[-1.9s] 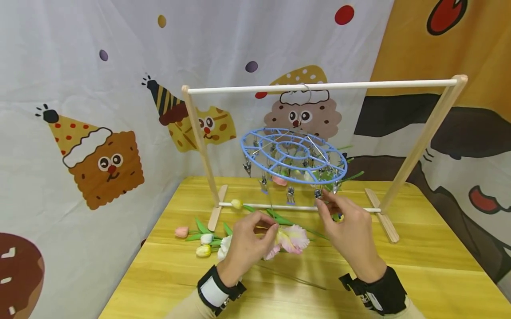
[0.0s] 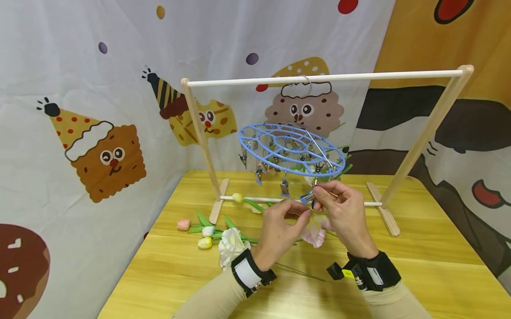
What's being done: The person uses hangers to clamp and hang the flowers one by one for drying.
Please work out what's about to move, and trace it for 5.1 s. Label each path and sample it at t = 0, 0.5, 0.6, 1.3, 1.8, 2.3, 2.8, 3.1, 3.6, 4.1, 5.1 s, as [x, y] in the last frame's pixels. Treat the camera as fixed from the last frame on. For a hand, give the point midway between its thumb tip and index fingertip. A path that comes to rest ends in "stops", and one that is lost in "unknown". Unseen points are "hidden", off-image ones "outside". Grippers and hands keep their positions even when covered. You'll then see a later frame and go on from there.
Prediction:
pink iris flower: [316, 229] [320, 225] [321, 226] [324, 217] [335, 206] [342, 205] stops
white iris flower: [233, 245] [233, 245] [233, 245] [233, 245] [233, 245] [231, 239] [226, 240] [223, 237] [260, 247] [275, 242] [276, 233]
left hand: [312, 212] [315, 210] [315, 211] [304, 222] [293, 248] [278, 261] [273, 257] [271, 244] [276, 227] [284, 218] [277, 216]
right hand: [317, 190] [318, 187] [317, 187] [325, 192] [336, 201] [325, 229] [314, 239] [321, 228] [317, 211] [285, 207] [290, 193]

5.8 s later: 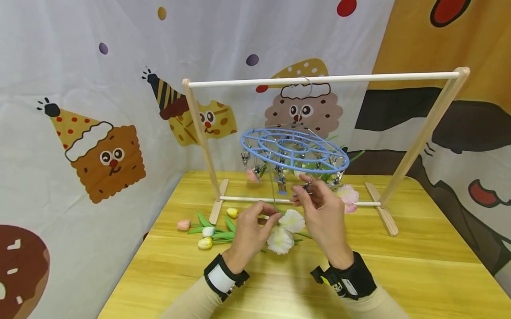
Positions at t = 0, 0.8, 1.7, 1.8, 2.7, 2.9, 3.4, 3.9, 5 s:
white iris flower: [285, 230] [302, 231] [304, 232] [306, 232] [316, 225] [320, 225] [320, 222] [325, 209] [325, 209]
light blue tulip: [226, 235] [226, 235] [226, 235] [226, 235] [226, 235] [226, 235] [226, 235] [226, 235] [243, 229]
left hand: [282, 216] [296, 214] [301, 212] [302, 211] [303, 212] [298, 215] [277, 231] [261, 245] [258, 244]
right hand: [300, 185] [308, 191] [306, 191] [306, 191] [310, 189] [313, 190] [318, 203] [310, 224] [279, 242]

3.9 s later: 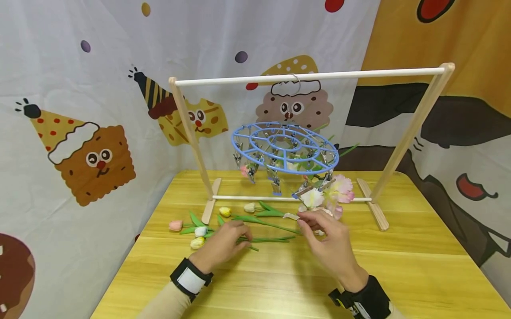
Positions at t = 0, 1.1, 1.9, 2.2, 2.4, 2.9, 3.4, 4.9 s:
light blue tulip: [213, 234] [225, 234] [224, 237] [225, 230] [225, 228] [227, 218] [235, 214] [276, 212]
left hand: [253, 244] [250, 243] [252, 240] [250, 238] [247, 234] [238, 223] [236, 216] [279, 211]
right hand: [301, 222] [271, 240] [275, 240] [276, 239] [274, 236] [267, 209] [285, 198] [292, 187]

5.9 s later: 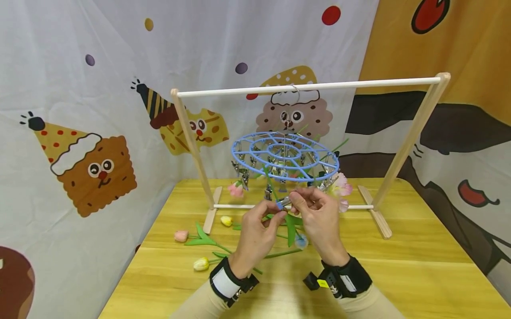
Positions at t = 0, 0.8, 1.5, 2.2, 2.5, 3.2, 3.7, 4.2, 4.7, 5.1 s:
light blue tulip: [287, 215] [290, 216] [300, 215] [304, 210] [296, 211] stops
yellow tulip: [226, 259] [226, 259] [226, 259] [226, 259] [226, 259] [249, 258] [247, 258] [245, 247] [252, 238] [254, 231]
left hand: [289, 214] [289, 213] [281, 220] [259, 247] [253, 253] [250, 260] [251, 259] [249, 251] [255, 243] [261, 236]
right hand: [294, 195] [293, 193] [307, 195] [323, 216] [317, 227] [298, 245] [291, 245] [290, 244] [295, 243] [290, 233]

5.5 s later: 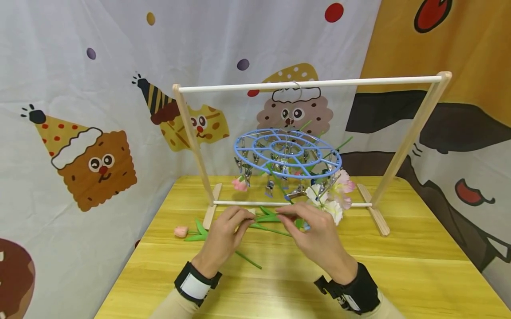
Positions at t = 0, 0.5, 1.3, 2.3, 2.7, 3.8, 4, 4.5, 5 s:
yellow tulip: [256, 218] [253, 214] [254, 207] [269, 206] [272, 207] [280, 206] [283, 206] [288, 206] [290, 207]
left hand: [257, 222] [254, 219] [258, 212] [275, 213] [278, 213] [284, 209] [288, 208] [292, 206] [293, 204]
right hand: [281, 218] [284, 204] [285, 197] [294, 190] [294, 191] [300, 193] stops

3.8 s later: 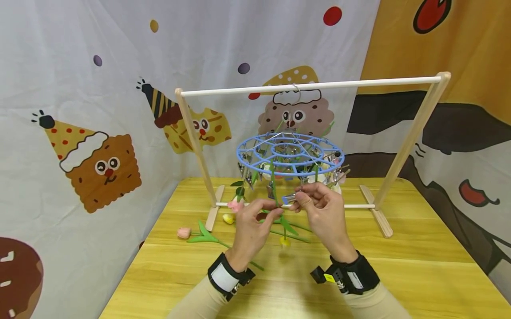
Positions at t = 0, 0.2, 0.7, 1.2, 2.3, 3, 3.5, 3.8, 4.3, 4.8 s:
yellow tulip: [279, 206] [283, 207] [287, 207] [290, 207] [299, 203] [315, 200] [321, 200] stops
left hand: [284, 210] [288, 209] [292, 207] [293, 205] [293, 214] [280, 236] [266, 247] [262, 253] [256, 259] [254, 261]
right hand: [299, 194] [301, 194] [303, 191] [301, 190] [306, 188] [323, 192] [332, 202] [332, 211] [314, 231] [297, 248]

